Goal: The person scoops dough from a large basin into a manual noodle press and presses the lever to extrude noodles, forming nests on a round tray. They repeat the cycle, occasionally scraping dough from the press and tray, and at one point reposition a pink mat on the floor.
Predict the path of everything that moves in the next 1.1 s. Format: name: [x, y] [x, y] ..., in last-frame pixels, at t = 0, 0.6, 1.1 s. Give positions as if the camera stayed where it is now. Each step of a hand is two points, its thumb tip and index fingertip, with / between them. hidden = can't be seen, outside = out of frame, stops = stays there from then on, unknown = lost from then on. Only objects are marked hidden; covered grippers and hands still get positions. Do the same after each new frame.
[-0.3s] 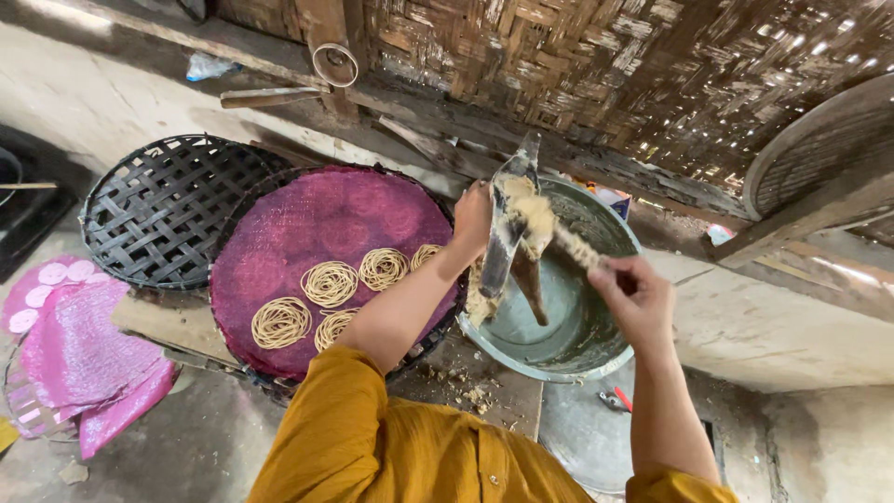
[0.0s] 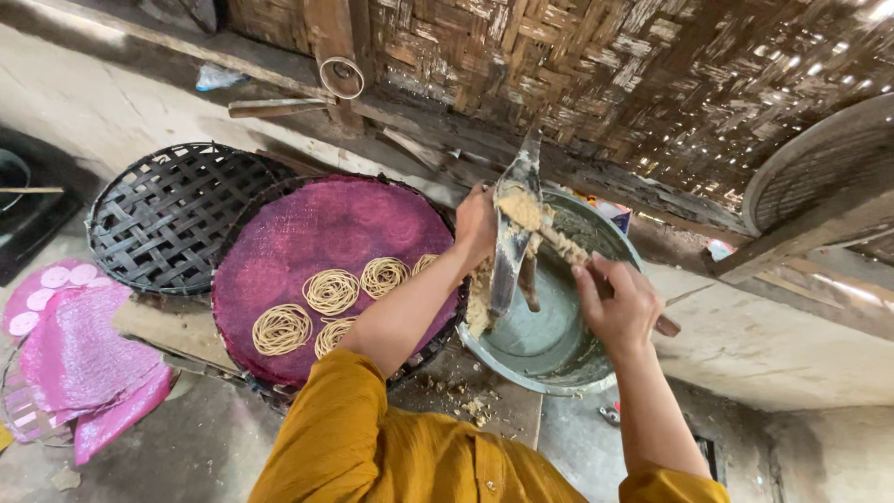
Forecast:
manual noodle press: [514, 224] [226, 162] [317, 248]
wooden dough spatula: [594, 268] [544, 313] [522, 316]
left hand: [498, 201]/[500, 183] [239, 141]/[233, 120] [283, 251]/[262, 196]
right hand: [581, 271]/[596, 263] [528, 301]/[534, 301] [507, 312]/[410, 327]

